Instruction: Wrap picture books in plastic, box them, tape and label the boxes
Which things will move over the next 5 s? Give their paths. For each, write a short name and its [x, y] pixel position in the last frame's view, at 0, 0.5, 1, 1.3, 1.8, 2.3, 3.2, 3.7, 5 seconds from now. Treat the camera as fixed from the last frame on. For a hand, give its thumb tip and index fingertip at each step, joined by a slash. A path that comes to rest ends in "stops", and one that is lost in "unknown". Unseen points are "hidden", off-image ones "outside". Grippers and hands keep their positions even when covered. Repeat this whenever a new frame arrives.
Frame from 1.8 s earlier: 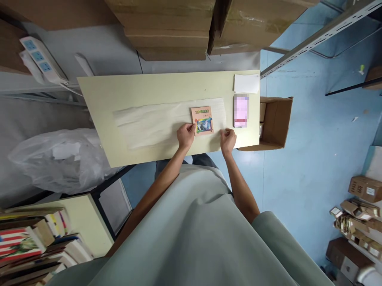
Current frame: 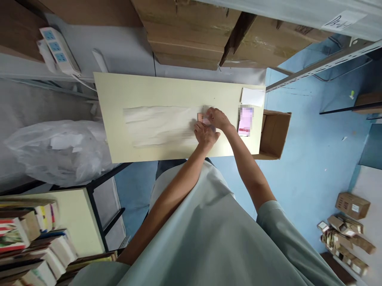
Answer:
small pink picture book: [205, 121] [203, 123] [191, 127] [190, 127] [190, 124] [192, 124] [174, 128] [172, 124] [156, 128]
translucent plastic wrapping sheet: [168, 126] [167, 125] [164, 122] [164, 123] [164, 123] [164, 120] [158, 126] [159, 125] [155, 128]
left hand: [221, 128]/[208, 123] [204, 134]/[204, 133] [185, 135]/[188, 140] [184, 141]/[182, 140] [199, 139]/[185, 127] [199, 141]/[186, 128] [174, 141]/[176, 149] [175, 136]/[166, 130] [154, 142]/[156, 146]
right hand: [210, 117]/[207, 116] [211, 118]/[205, 115] [191, 112]/[191, 113] [193, 112]/[191, 112] [192, 111]/[190, 104] [200, 128]/[189, 121] [176, 111]/[174, 109] [177, 121]/[170, 111] [157, 114]/[153, 107]

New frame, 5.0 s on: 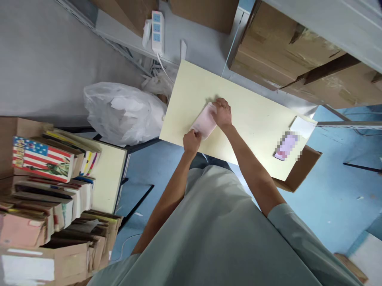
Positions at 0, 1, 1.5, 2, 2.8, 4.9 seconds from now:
small pink picture book: [205, 122] [199, 102] [186, 88] [189, 89] stops
translucent plastic wrapping sheet: [204, 121] [199, 102] [186, 86] [189, 89] stops
left hand: [199, 133]/[199, 137] [186, 114]/[190, 107] [168, 104]/[172, 104] [94, 181]/[104, 175] [97, 254]/[63, 261] outside/[71, 274]
right hand: [211, 110]/[210, 103] [198, 109]/[202, 104] [186, 102]/[192, 97] [140, 172]/[147, 159] [95, 271]/[103, 256] outside/[101, 285]

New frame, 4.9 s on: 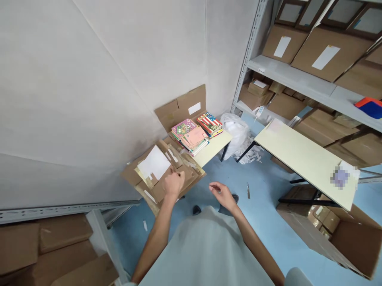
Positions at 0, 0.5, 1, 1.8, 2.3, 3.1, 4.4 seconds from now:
small cardboard box with white labels: [167, 175] [218, 161] [277, 145] [312, 136] [312, 128] [313, 140] [317, 137]
right hand: [210, 187]/[207, 186] [234, 163]/[230, 163] [311, 155]/[300, 152] [340, 151]/[331, 155] [336, 141]/[329, 146] [333, 142]/[320, 146] [336, 141]/[328, 145]

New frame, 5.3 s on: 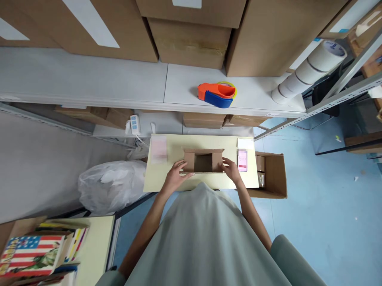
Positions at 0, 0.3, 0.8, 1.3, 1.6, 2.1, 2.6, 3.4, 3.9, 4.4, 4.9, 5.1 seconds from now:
orange and blue tape dispenser: [217, 95] [217, 95] [217, 95] [217, 95] [217, 95] [217, 95] [217, 95] [217, 95] [214, 94] [211, 125] [211, 150] [211, 154]
left hand: [192, 172]/[188, 163] [188, 163]/[181, 149] [190, 163]/[189, 159] [190, 159]/[190, 156] [190, 165]/[189, 163] [190, 163]/[189, 161] [191, 158]/[190, 155] [190, 137]/[192, 136] [195, 110]/[199, 110] [181, 139]/[183, 132] [182, 154]/[186, 145] [186, 158]/[192, 157]

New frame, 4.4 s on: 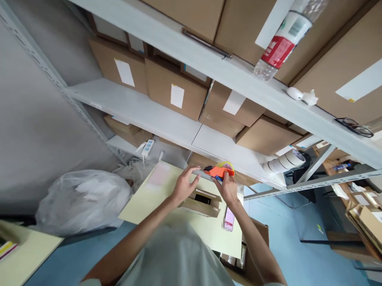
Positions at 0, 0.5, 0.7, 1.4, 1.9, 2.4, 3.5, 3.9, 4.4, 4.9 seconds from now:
orange and blue tape dispenser: [219, 172] [213, 192] [212, 196] [209, 204] [202, 215] [212, 204] [198, 194] [192, 197] [205, 201] [218, 206]
left hand: [198, 175]/[201, 170] [196, 187]/[200, 181] [197, 191]/[201, 193] [196, 199]/[196, 198] [191, 204]/[190, 207] [178, 194]/[178, 199] [192, 202]/[195, 186] [191, 205]/[195, 199] [191, 206]/[194, 198] [190, 207]/[191, 198]
right hand: [213, 176]/[221, 172] [208, 198]/[214, 192] [206, 204]/[212, 197] [204, 215]/[211, 200] [197, 217]/[210, 219] [205, 206]/[222, 211] [192, 195]/[210, 200] [186, 200]/[204, 203] [197, 203]/[216, 208] [211, 209]/[224, 210]

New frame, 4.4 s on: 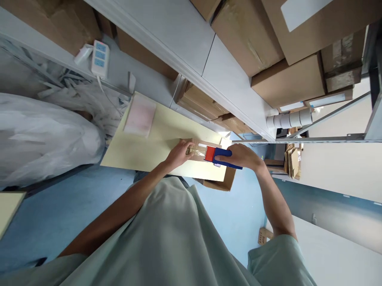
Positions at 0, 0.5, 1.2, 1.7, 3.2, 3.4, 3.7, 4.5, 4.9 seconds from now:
small cardboard box with white labels: [200, 151] [202, 152] [201, 151] [191, 152] [192, 153] [195, 155] [199, 157] stops
orange and blue tape dispenser: [220, 156] [223, 156] [218, 154] [230, 158] [216, 161] [215, 164] [220, 161] [245, 95] [244, 101]
left hand: [191, 154]/[194, 146] [193, 156]/[191, 146] [191, 147]/[186, 147] [174, 146]/[171, 146] [177, 146]/[172, 147] [179, 147]/[174, 148] [183, 142]/[180, 140] [237, 111]/[239, 108] [188, 134]/[187, 130]
right hand: [213, 158]/[230, 162] [216, 159]/[226, 159] [215, 155]/[217, 154] [225, 159]/[229, 162] [214, 162]/[216, 162] [211, 165]/[212, 166] [217, 161]/[219, 163] [238, 97]/[244, 96] [234, 124]/[245, 115]

